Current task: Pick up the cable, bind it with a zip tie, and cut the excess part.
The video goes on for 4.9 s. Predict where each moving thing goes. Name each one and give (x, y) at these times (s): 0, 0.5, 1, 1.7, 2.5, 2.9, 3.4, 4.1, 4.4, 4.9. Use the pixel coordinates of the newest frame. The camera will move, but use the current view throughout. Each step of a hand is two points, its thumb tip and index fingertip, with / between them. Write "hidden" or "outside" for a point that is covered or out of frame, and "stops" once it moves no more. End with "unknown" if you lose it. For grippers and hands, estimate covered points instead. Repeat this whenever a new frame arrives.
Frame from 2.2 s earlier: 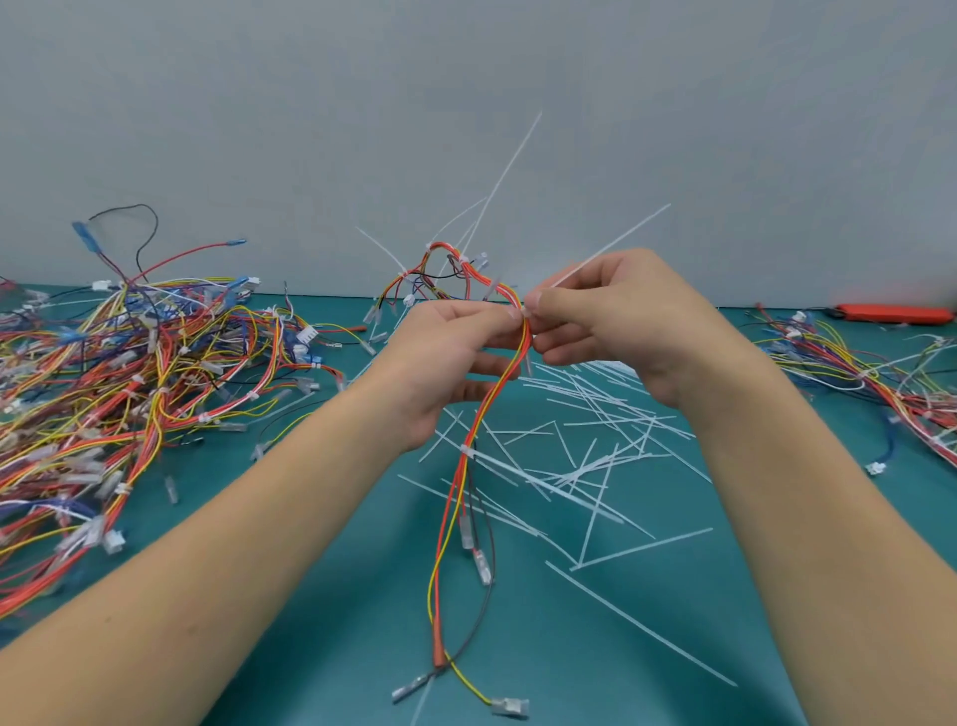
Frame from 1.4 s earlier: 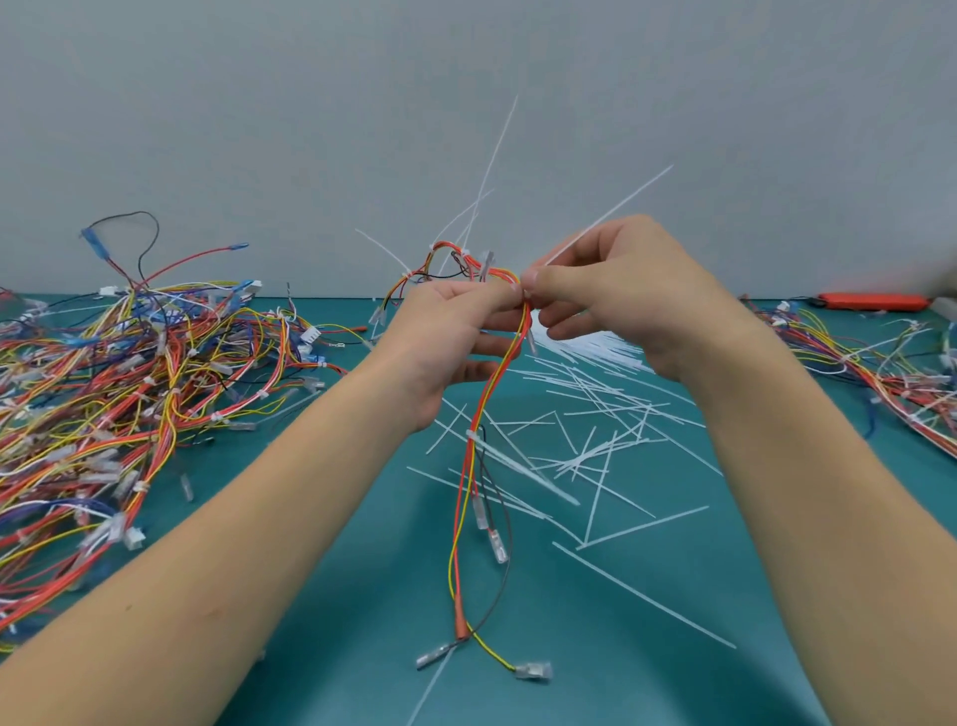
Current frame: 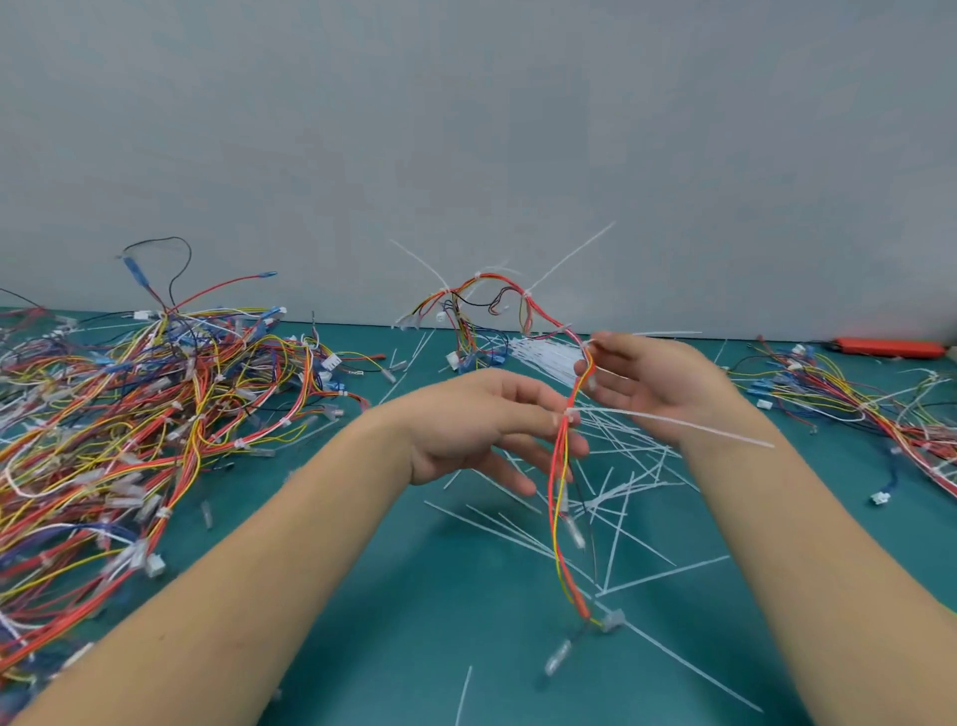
red and yellow wire harness with zip ties: (586, 353) (559, 322) (523, 322) (540, 321) (546, 350) (545, 344) (554, 300) (608, 352) (552, 409) (560, 447)
left hand: (568, 429)/(579, 432) (549, 370)/(563, 376) (537, 351)/(544, 358) (541, 365)/(538, 367) (544, 400)/(554, 403) (551, 409)/(556, 421) (535, 362)/(549, 378) (499, 345)/(515, 361) (460, 305)/(479, 322) (451, 389)/(444, 397)
right hand: (590, 341)/(588, 342) (551, 375)/(568, 400) (551, 337)/(556, 354) (553, 346)/(551, 360) (553, 379)/(554, 391) (547, 391)/(546, 404) (537, 326)/(544, 360) (575, 314)/(541, 330) (539, 408)/(501, 413) (612, 431)/(631, 443)

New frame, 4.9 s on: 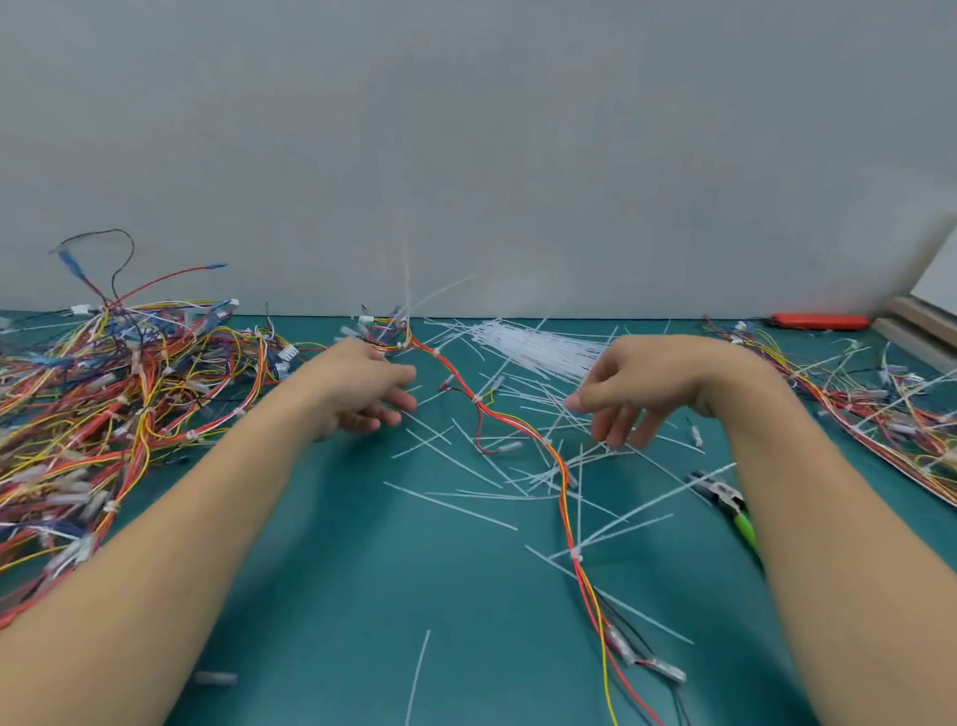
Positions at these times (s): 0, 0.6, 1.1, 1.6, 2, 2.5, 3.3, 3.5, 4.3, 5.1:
red and yellow wire harness with zip ties: (516, 425) (519, 424) (528, 412) (496, 384) (471, 387) (488, 382) (489, 386) (486, 386) (490, 386) (508, 421)
green-handled cutting pliers: (742, 521) (742, 521) (763, 498) (606, 442) (560, 509) (549, 527) (545, 533) (545, 535) (558, 516) (585, 466)
left hand: (410, 374)/(403, 383) (586, 542)/(540, 553) (467, 481)/(492, 467) (458, 443)/(465, 436) (442, 432)/(454, 420) (455, 443)/(470, 425) (457, 449)/(475, 433) (457, 449)/(475, 431) (461, 453)/(481, 435) (483, 471)/(502, 464)
right hand: (564, 407)/(583, 418) (718, 490)/(754, 493) (740, 472)/(745, 516) (621, 425)/(531, 442) (560, 472)/(488, 533) (535, 498)/(464, 545) (531, 505)/(458, 553) (532, 510)/(465, 551) (537, 478)/(512, 538) (523, 495)/(541, 481)

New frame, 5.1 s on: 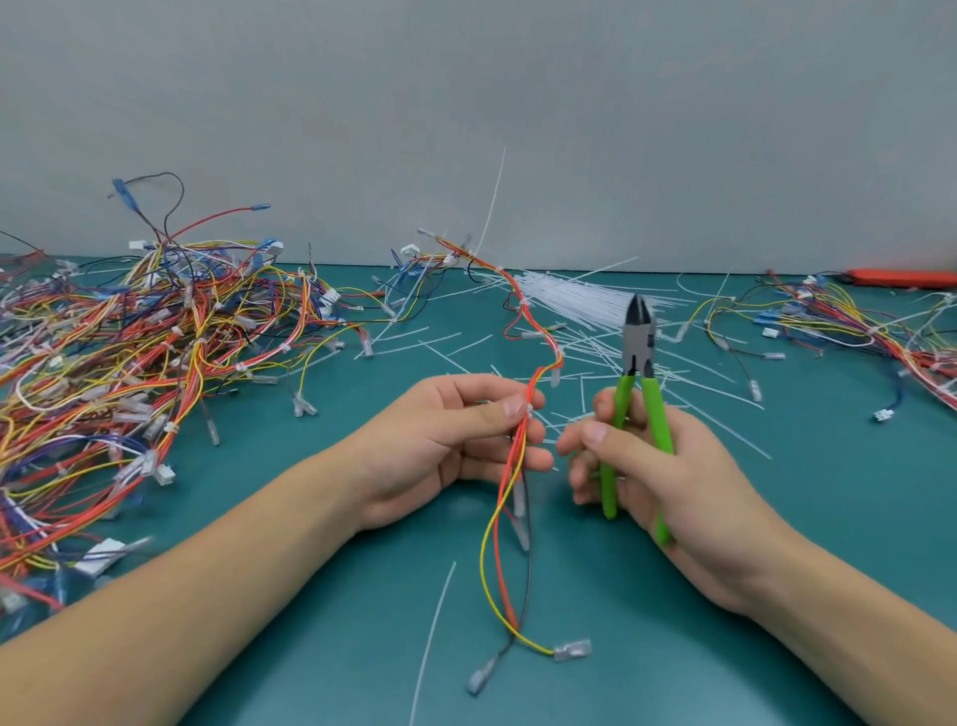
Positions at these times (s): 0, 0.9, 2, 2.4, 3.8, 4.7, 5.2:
red and yellow wire harness with zip ties: (553, 359) (545, 402) (505, 389) (515, 398) (520, 402) (523, 406) (533, 431)
green-handled cutting pliers: (639, 401) (595, 428) (590, 428) (591, 440) (589, 443) (589, 427) (625, 426)
left hand: (528, 403)/(548, 399) (527, 404)/(549, 422) (503, 379)/(509, 368) (507, 386)/(517, 373) (511, 394)/(519, 373) (520, 397)/(527, 374) (533, 430)/(542, 411)
right hand: (570, 429)/(588, 418) (541, 502)/(552, 477) (582, 447)/(575, 451) (571, 454)/(580, 457) (567, 455)/(575, 462) (573, 439)/(613, 480) (606, 412)/(585, 439)

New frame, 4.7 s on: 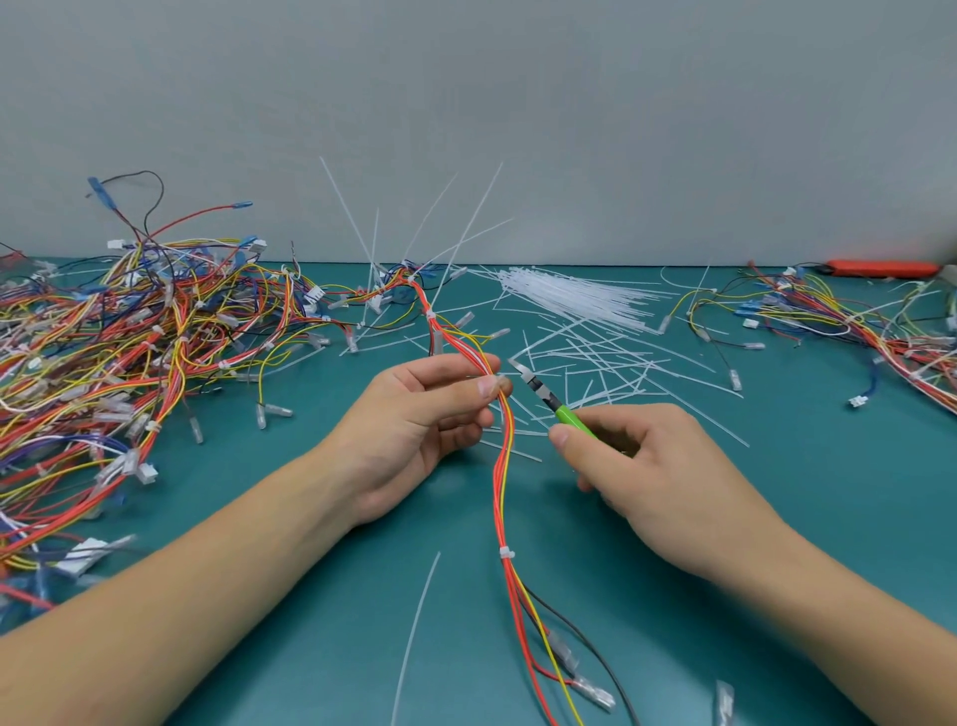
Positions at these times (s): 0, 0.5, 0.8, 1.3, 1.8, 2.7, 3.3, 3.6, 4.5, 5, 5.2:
red and yellow wire harness with zip ties: (504, 398) (514, 422) (518, 428) (548, 449) (577, 441) (531, 453) (533, 434) (522, 422) (532, 426) stops
green-handled cutting pliers: (568, 418) (602, 415) (611, 409) (590, 409) (607, 388) (569, 427) (570, 409) (567, 422) stops
left hand: (500, 389)/(507, 367) (514, 422)/(523, 402) (520, 432)/(532, 413) (543, 482)/(563, 472) (509, 452)/(551, 450) (520, 399)/(504, 402) (510, 385)/(519, 379) (479, 368)/(495, 361) (490, 378)/(501, 357) stops
right hand: (552, 429)/(593, 469) (583, 402)/(565, 429) (591, 393)/(563, 419) (560, 444)/(541, 402) (574, 424)/(547, 374) (544, 464)/(511, 417) (546, 453)/(523, 416) (540, 451)/(532, 427) (544, 434)/(550, 445) (549, 429)/(563, 456) (551, 429)/(568, 456)

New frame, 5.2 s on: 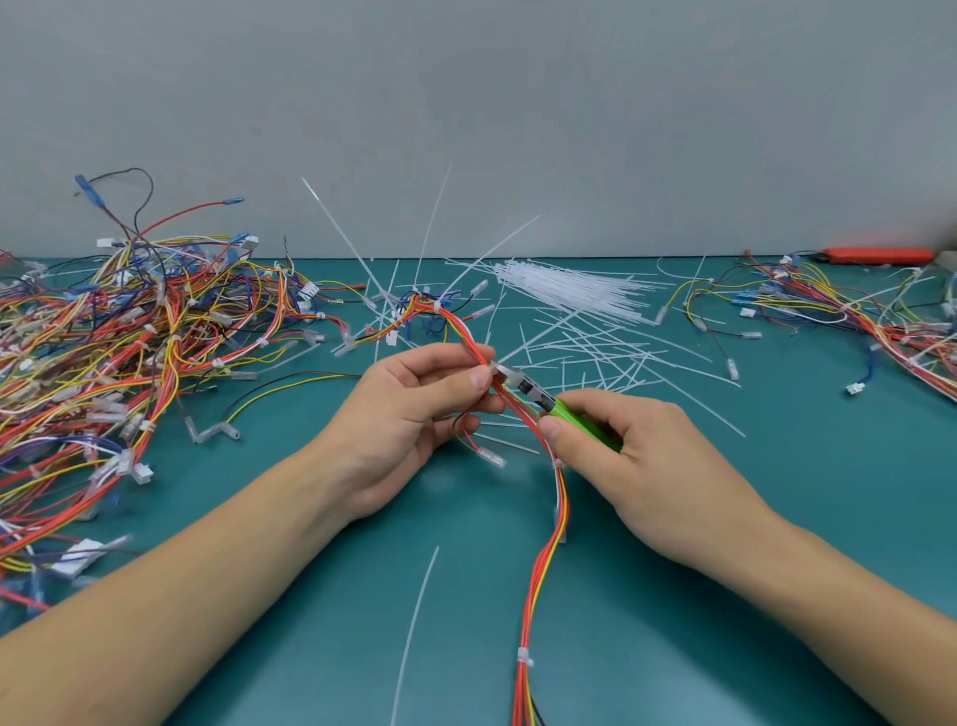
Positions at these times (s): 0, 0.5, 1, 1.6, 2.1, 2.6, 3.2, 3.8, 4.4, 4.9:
red and yellow wire harness with zip ties: (531, 424) (536, 425) (531, 464) (550, 476) (522, 490) (514, 469) (520, 472) (521, 472) (527, 478) (528, 477)
green-handled cutting pliers: (570, 418) (575, 412) (595, 406) (574, 417) (552, 461) (589, 413) (580, 426) stops
left hand: (489, 376)/(499, 355) (488, 379)/(502, 358) (524, 435)/(535, 419) (491, 387)/(510, 397) (503, 386)/(502, 396) (490, 377)/(488, 371) (487, 383)/(493, 376) (494, 383)/(498, 376) (495, 389)/(505, 381) (497, 389)/(506, 383)
right hand: (548, 421)/(565, 449) (551, 413)/(563, 447) (551, 411)/(565, 421) (543, 452)/(520, 403) (517, 492)/(495, 433) (554, 431)/(556, 412) (550, 444)/(554, 439) (549, 444)/(554, 437) (552, 438)/(542, 430) (554, 441)/(541, 423)

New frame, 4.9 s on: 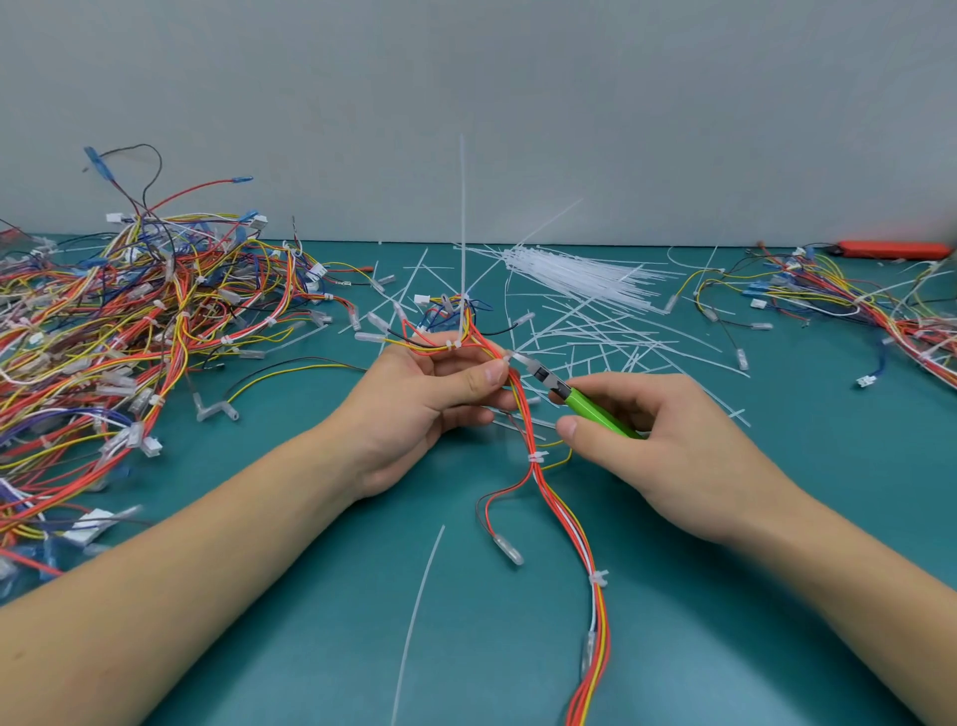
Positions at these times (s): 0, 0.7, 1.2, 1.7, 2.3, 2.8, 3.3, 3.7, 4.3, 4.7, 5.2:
red and yellow wire harness with zip ties: (535, 458) (536, 457) (537, 458) (542, 474) (554, 508) (567, 522) (554, 504) (516, 497) (528, 501) (535, 507) (536, 507)
green-handled cutting pliers: (588, 409) (584, 404) (585, 407) (596, 392) (618, 391) (602, 411) (609, 372) (601, 395) (595, 407) stops
left hand: (505, 370)/(515, 365) (509, 367)/(512, 363) (507, 370)/(510, 367) (523, 382)/(509, 377) (537, 408)/(521, 420) (547, 412)/(512, 434) (523, 362)/(516, 356) (497, 337)/(508, 346) (501, 354)/(503, 362) (506, 360)/(509, 366) (509, 362)/(514, 366)
right hand: (562, 423)/(549, 406) (560, 413)/(548, 413) (564, 414)/(550, 413) (572, 400)/(562, 402) (590, 405)/(577, 380) (568, 425)/(542, 383) (585, 397)/(565, 370) (566, 412)/(563, 383) (560, 422)/(558, 400) (561, 420)/(556, 404) (563, 422)/(556, 413)

